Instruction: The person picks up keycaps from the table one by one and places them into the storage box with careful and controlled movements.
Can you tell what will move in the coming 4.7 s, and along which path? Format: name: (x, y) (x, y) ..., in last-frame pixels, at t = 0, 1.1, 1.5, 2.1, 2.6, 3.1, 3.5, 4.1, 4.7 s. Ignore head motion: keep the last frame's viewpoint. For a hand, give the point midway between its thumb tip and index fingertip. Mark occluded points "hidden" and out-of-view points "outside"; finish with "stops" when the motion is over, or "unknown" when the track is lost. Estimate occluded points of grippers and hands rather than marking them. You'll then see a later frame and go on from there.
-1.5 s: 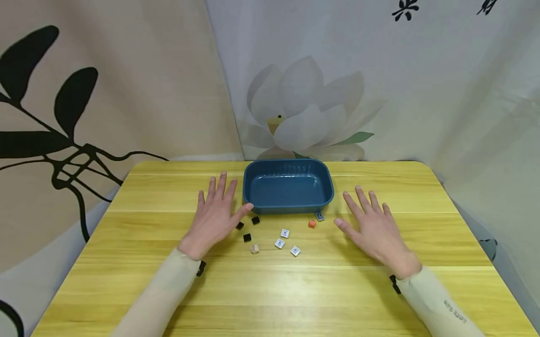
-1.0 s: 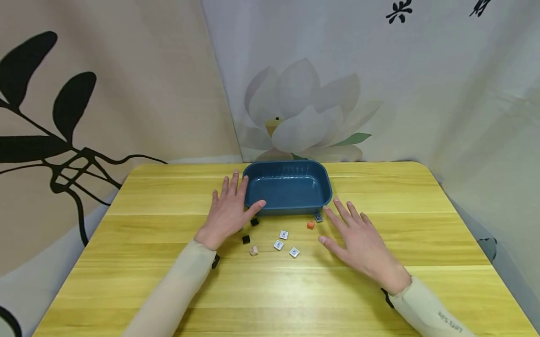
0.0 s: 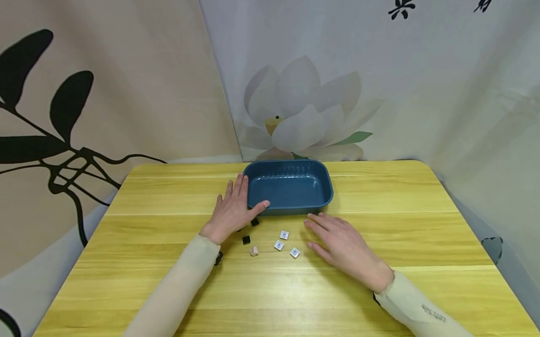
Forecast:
orange keycap: hidden hidden hidden (315, 213) (306, 192) (298, 187) (299, 191) stops
right hand: (301, 233) (306, 230) (309, 232) (308, 214) (301, 194) (292, 187) (292, 190) (302, 178) (321, 196)

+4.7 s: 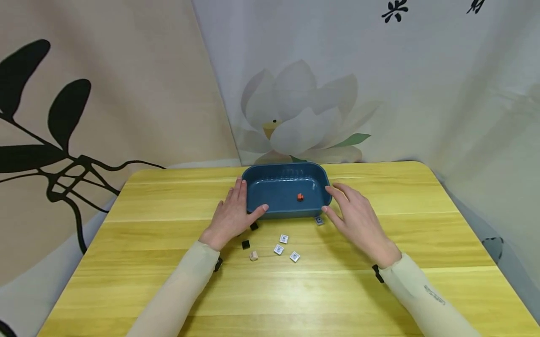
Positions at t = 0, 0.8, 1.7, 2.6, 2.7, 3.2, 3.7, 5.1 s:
dark gray keycap: (319, 220) (319, 220) hidden hidden hidden (318, 228) (315, 213) (306, 191)
right hand: (320, 199) (315, 225) (311, 232) (312, 236) (313, 236) (310, 229) (305, 215) (298, 192)

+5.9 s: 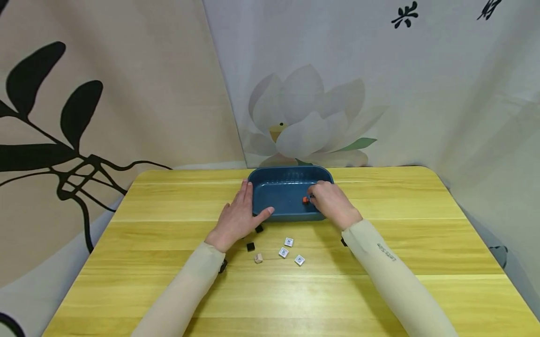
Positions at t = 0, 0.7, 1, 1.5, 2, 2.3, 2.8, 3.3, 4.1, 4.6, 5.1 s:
right hand: (303, 197) (301, 192) (304, 194) (299, 210) (296, 226) (292, 235) (287, 253) (287, 262) (292, 265) (294, 260) (296, 245)

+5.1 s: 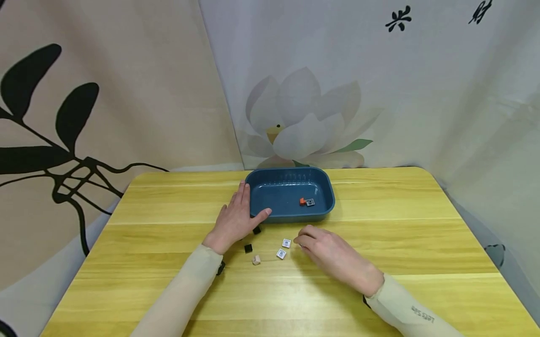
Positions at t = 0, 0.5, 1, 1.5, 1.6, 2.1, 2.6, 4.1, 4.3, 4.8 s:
white keycap: hidden (312, 218) (321, 195) (316, 190) (312, 192) hidden hidden (300, 206) stops
right hand: (293, 246) (302, 220) (311, 197) (306, 191) (304, 193) (296, 203) (295, 205) (288, 231) (284, 239) (279, 248)

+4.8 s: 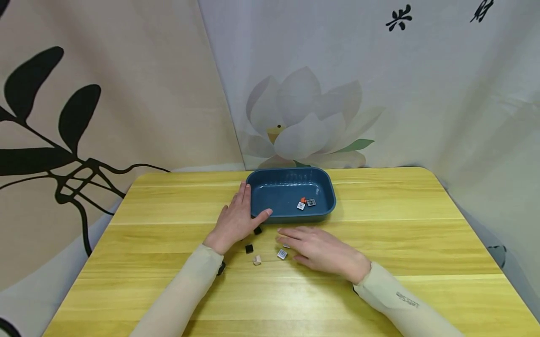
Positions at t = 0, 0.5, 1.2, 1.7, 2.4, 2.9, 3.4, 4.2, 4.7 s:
white keycap: (286, 246) hidden hidden hidden (307, 218) (312, 204) (308, 204) (309, 209) (309, 209)
right hand: (280, 248) (277, 251) (284, 253) (291, 250) (298, 218) (303, 205) (300, 206) (311, 189) (315, 194)

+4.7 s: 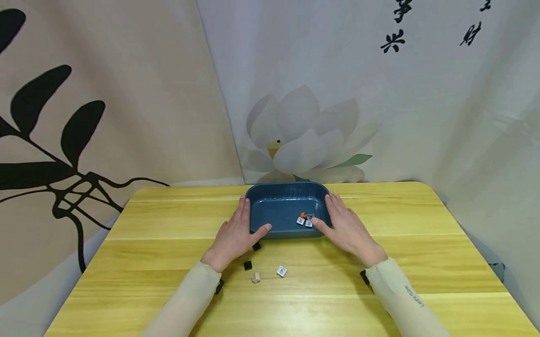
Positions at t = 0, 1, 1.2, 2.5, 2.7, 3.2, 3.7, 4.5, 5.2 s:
small beige keycap: hidden hidden hidden hidden (206, 263) (206, 263) (207, 264) (230, 236) (256, 219)
left hand: (253, 213) (253, 212) (252, 209) (211, 245) (213, 252) (211, 265) (207, 267) (228, 238) (254, 219)

